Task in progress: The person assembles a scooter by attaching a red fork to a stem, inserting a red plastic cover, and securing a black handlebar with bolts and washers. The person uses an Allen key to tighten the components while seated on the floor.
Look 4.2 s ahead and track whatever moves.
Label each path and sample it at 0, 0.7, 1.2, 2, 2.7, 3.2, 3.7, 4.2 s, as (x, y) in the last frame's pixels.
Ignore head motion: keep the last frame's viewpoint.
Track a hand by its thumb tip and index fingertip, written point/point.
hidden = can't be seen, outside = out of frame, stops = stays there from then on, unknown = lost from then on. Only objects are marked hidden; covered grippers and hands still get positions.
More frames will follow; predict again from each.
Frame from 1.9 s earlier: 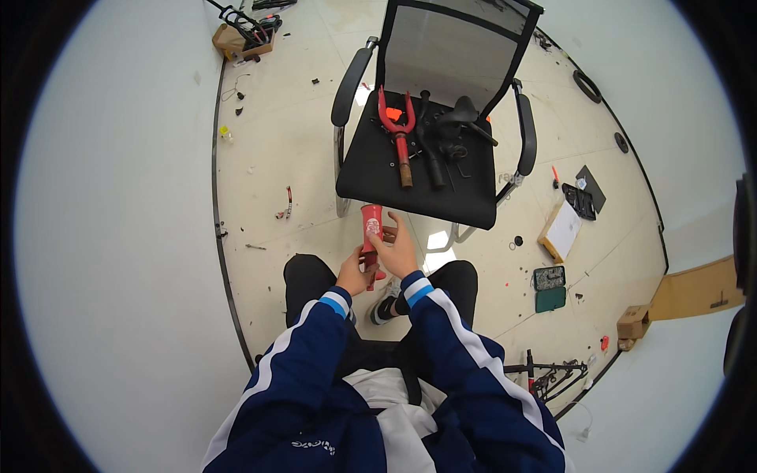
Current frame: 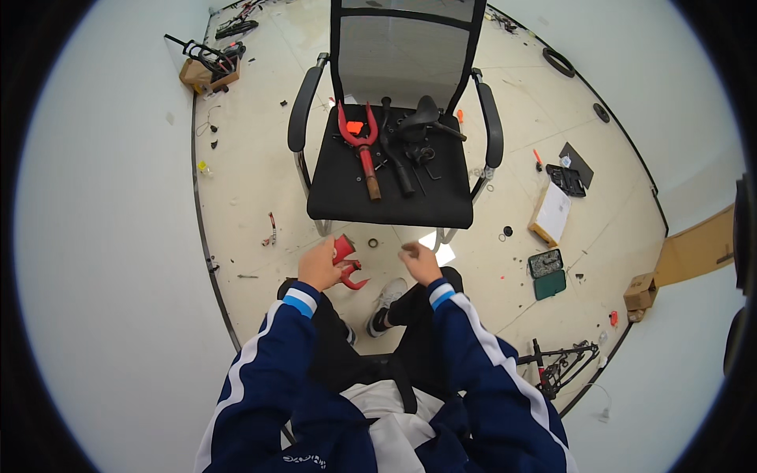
red scooter frame: (342, 250) (339, 263) (359, 263) (392, 261) (335, 253) (349, 260) (351, 279) (334, 281)
red fork: (362, 144) (362, 146) (373, 111) (406, 147) (424, 180) (471, 234) (451, 257) (418, 263)
left hand: (345, 263)/(334, 250) (340, 276)/(332, 260) (357, 275)/(353, 258) (394, 274)/(391, 247) (354, 261)/(326, 249) (346, 275)/(340, 246) (339, 288)/(359, 264) (339, 292)/(342, 265)
right hand: (400, 254)/(404, 246) (375, 186)/(387, 184) (386, 161)/(389, 165) (399, 210)/(395, 201) (400, 216)/(397, 207) (409, 251)/(412, 236) (393, 265)/(393, 264) (361, 266)/(361, 268)

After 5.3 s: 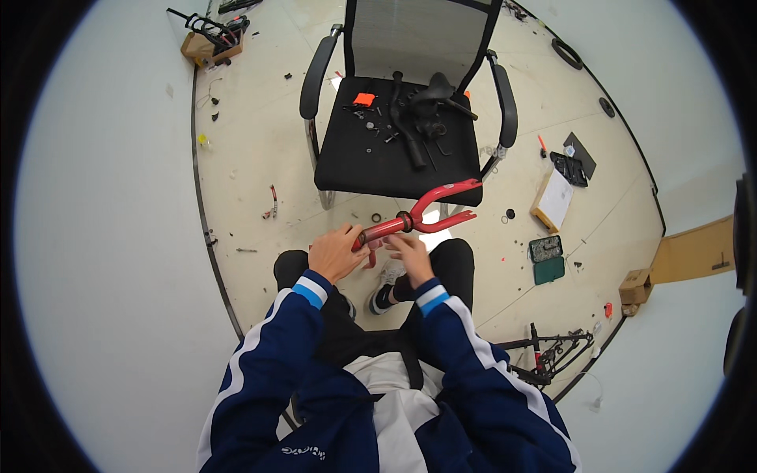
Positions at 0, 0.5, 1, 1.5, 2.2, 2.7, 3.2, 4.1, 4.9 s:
red scooter frame: (360, 244) (359, 246) (344, 249) (377, 250) (381, 243) (373, 237) (376, 224) (350, 223) (350, 202)
red fork: (414, 220) (416, 215) (416, 214) (429, 223) (409, 229) (397, 222) (392, 206) (357, 185) (356, 177)
left hand: (369, 246)/(359, 235) (373, 247)/(360, 230) (357, 256)/(350, 241) (386, 261)/(378, 243) (389, 255)/(381, 236) (379, 247)/(371, 233) (384, 231)/(373, 223) (353, 220)/(347, 217) (329, 225)/(339, 231)
right hand: (395, 233)/(388, 234) (413, 203)/(417, 211) (410, 202)/(416, 210) (420, 209)/(427, 221) (401, 217)/(405, 236) (386, 217)/(390, 227) (373, 206)/(389, 212) (334, 192)/(348, 194) (412, 154)/(425, 154)

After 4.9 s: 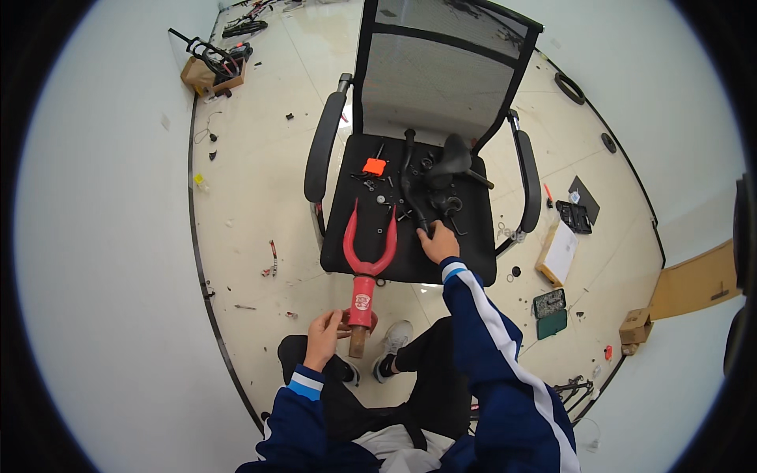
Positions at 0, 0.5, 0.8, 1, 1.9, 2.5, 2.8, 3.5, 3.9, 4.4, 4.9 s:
black stem clamp: (447, 203) (453, 211) (399, 339) (368, 367) (365, 354) (365, 353) (372, 355) (354, 346) (358, 339) (359, 328) (365, 325)
left hand: (337, 310)/(347, 314) (304, 331)/(315, 333) (335, 336)/(340, 334) (354, 349)/(353, 340) (357, 356)/(352, 339) (360, 360)/(353, 338) (358, 358)/(354, 338) (355, 354)/(354, 340) (348, 349)/(347, 338) (364, 348)/(358, 328) (337, 342)/(335, 337)
right hand: (424, 229)/(436, 227) (449, 214)/(458, 206) (418, 340)/(420, 324) (384, 374)/(386, 356) (375, 358)/(380, 342) (369, 358)/(374, 336) (366, 358)/(369, 340) (364, 355)/(362, 339) (378, 355)/(378, 346) (371, 324)/(354, 333) (488, 326)/(472, 324)

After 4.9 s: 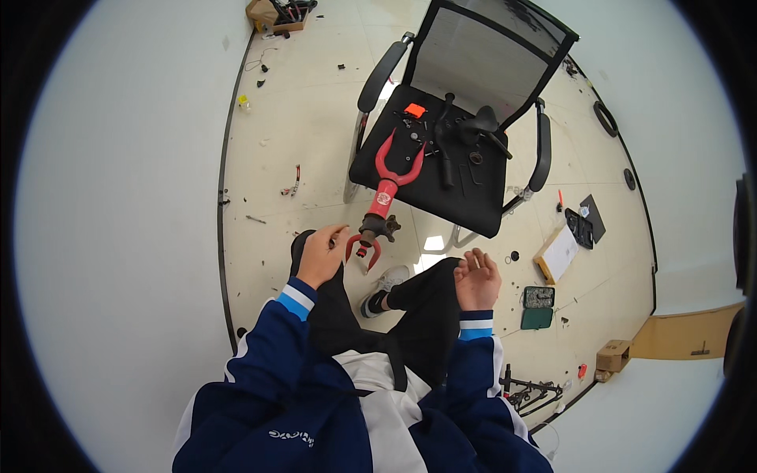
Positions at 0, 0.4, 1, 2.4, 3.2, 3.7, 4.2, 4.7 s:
black handlebar: (439, 137) (439, 137) (439, 137) (380, 204) (375, 217) stops
left hand: (348, 235)/(346, 234) (370, 242)/(364, 233) (362, 244)/(362, 227) (306, 209)/(293, 191) (306, 218)/(302, 212) (313, 213)/(304, 213) (316, 210)/(312, 199) (312, 215)/(306, 208)
right hand: (486, 259)/(472, 252) (393, 234)/(386, 224) (437, 219)/(435, 217) (449, 245)/(454, 241) (428, 262)/(438, 256) (423, 259)/(436, 256) (422, 249)/(431, 240) (418, 254)/(429, 252)

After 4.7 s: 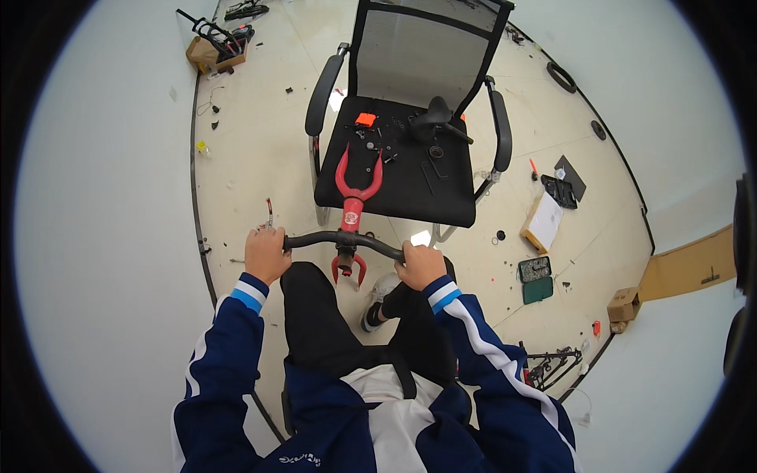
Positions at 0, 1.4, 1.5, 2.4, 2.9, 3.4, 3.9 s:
small dark bolts: (389, 157) (389, 157) (389, 157) (392, 154) (416, 172) (421, 167) (414, 170)
left hand: (288, 248)/(281, 244) (334, 251)/(331, 226) (344, 250)/(343, 224) (349, 260)/(353, 240) (354, 254)/(352, 237) (314, 263)/(310, 246) (303, 266)/(301, 253)
right hand: (400, 262)/(410, 257) (400, 240)/(417, 235) (405, 232)/(419, 229) (395, 170)/(392, 157) (418, 177)/(421, 174) (422, 173)/(426, 174) (438, 165)/(442, 163)

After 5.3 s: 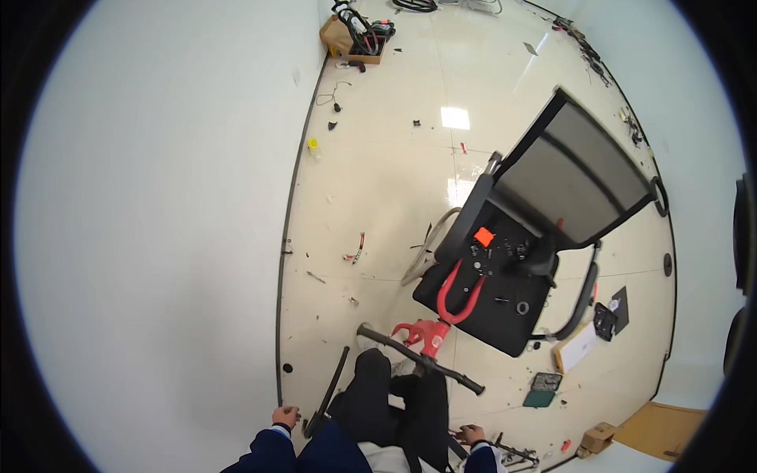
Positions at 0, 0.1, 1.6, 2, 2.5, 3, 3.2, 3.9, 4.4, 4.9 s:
black clamp faceplate: (416, 123) (416, 123) (416, 123) (416, 123) (418, 127) (389, 104) (432, 55) (415, 232) (463, 285) (367, 324)
left hand: (295, 408)/(297, 410) (289, 415)/(291, 417) (237, 210)/(238, 222) (307, 99)/(300, 105) (412, 134)/(413, 127) (379, 112)/(381, 115) (428, 61)/(431, 62) (398, 227)/(412, 238) (447, 296)/(452, 285) (238, 239)/(232, 240)
right hand: (461, 425)/(459, 430) (460, 434)/(459, 435) (389, 210)/(389, 220) (415, 198)/(409, 204) (187, 191)/(178, 197) (197, 131)/(194, 135) (259, 127)/(261, 130) (250, 194)/(254, 194) (218, 370)/(220, 367) (465, 466)/(460, 464)

